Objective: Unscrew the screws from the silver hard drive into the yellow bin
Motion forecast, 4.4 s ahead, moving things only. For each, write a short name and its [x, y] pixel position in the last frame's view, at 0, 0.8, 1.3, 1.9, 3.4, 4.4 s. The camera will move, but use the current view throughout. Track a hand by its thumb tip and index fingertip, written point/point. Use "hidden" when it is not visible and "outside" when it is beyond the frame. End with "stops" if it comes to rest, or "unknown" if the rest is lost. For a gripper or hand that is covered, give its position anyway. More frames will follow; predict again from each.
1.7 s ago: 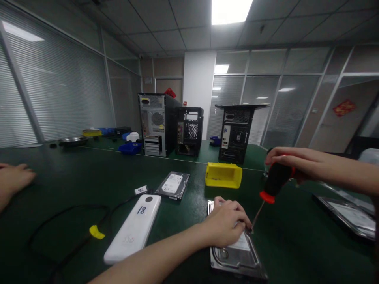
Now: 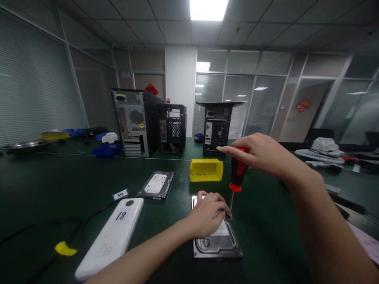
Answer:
left hand: [224, 212]/[231, 219] [224, 212]/[231, 219] [224, 212]/[230, 219] [224, 211]/[230, 219] [224, 213]/[230, 219] [234, 227]/[234, 222]
right hand: [222, 151]/[233, 161] [228, 150]/[224, 157] [227, 150]/[225, 157] [224, 153]/[234, 161] [226, 149]/[229, 159] [225, 153]/[219, 145]

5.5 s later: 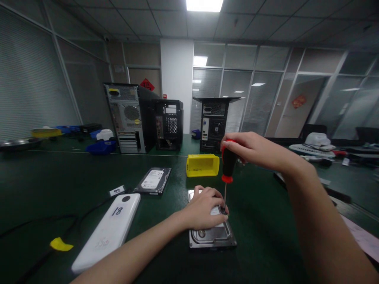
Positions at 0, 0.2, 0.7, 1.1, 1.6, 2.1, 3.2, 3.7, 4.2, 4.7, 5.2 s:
red and black screwdriver: [227, 174] [227, 175] [228, 174] [228, 173] [228, 174] [228, 176] [253, 145] [277, 221] [262, 240] [250, 240] [236, 217]
left hand: [229, 219]/[228, 214] [229, 219]/[229, 214] [229, 219]/[228, 214] [229, 219]/[228, 215] [230, 219]/[227, 214] [230, 219]/[227, 214] [220, 200]/[225, 203] [216, 194]/[221, 197] [198, 192]/[197, 187] outside/[192, 191] [199, 279]/[186, 189]
right hand: [221, 146]/[225, 155] [218, 148]/[219, 148] [224, 140]/[228, 153] [223, 144]/[220, 148] [225, 141]/[232, 153] [220, 148]/[232, 157] [258, 115]/[260, 132] [294, 252]/[280, 224] [258, 236]/[243, 226] [248, 245]/[238, 226] [244, 260]/[229, 209]

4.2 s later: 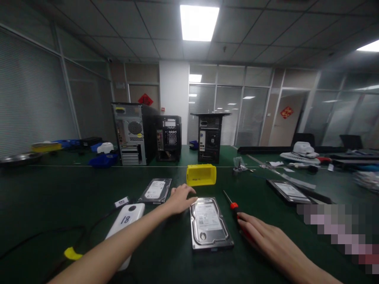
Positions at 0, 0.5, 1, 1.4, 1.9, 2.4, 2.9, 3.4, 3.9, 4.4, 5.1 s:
red and black screwdriver: [238, 213] [235, 220] [238, 217] stops
yellow plastic bin: [201, 174] [201, 174] [201, 174] [201, 174] [201, 174] [201, 174] [201, 174] [201, 174] [205, 177] stops
left hand: [198, 199]/[198, 195] outside/[193, 198] [202, 272]/[187, 197] [201, 275]/[187, 198] [206, 263]/[192, 197] [207, 258]/[198, 202] [211, 260]/[199, 203] [211, 266]/[194, 203] [211, 274]/[196, 207] [211, 266]/[196, 206] [210, 269]/[194, 209]
right hand: [250, 233]/[239, 226] [244, 243]/[235, 227] [241, 257]/[226, 213] [230, 253]/[219, 221] [234, 247]/[225, 223] [231, 248]/[224, 223] [237, 252]/[228, 225] [213, 173]/[213, 166] [215, 175]/[215, 169] [217, 178]/[216, 170] [217, 176]/[217, 166]

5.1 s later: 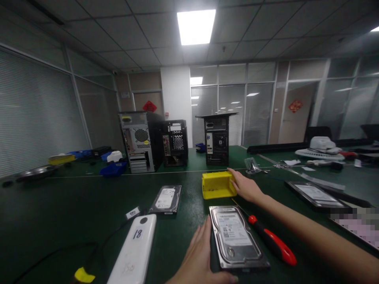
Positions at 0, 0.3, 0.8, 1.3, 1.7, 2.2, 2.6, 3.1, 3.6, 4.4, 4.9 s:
left hand: outside/[209, 219] outside/[210, 218] outside/[210, 217] outside/[211, 217] outside/[212, 217] stops
right hand: [230, 180]/[228, 170] [224, 189]/[222, 186] [215, 191]/[214, 186] [216, 193]/[215, 189] [216, 194]/[215, 189] [216, 196]/[215, 192] [218, 198]/[216, 193] [218, 196]/[217, 192] [220, 203]/[220, 201] [221, 229]/[219, 232] [227, 232]/[226, 241]

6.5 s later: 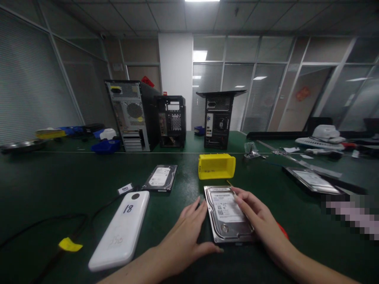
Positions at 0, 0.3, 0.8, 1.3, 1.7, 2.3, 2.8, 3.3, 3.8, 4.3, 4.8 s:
right hand: [236, 197]/[236, 205] [223, 204]/[220, 204] [208, 206]/[208, 206] [209, 206]/[207, 208] [212, 205]/[206, 207] [211, 207]/[205, 209] [211, 207]/[204, 210] [211, 203]/[211, 206] [209, 207]/[208, 211] [208, 206]/[205, 208] [212, 206]/[209, 207]

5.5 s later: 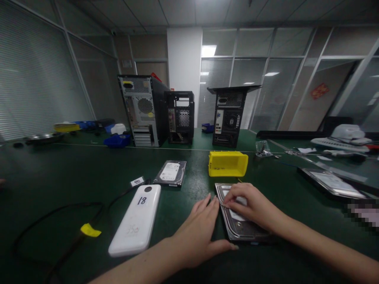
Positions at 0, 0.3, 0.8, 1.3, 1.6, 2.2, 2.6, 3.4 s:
right hand: [226, 203]/[224, 206] [222, 204]/[221, 205] [224, 202]/[223, 204] [223, 202]/[222, 205] [225, 205]/[220, 206] [225, 205]/[217, 204] [222, 206]/[216, 209] [223, 200]/[221, 203]

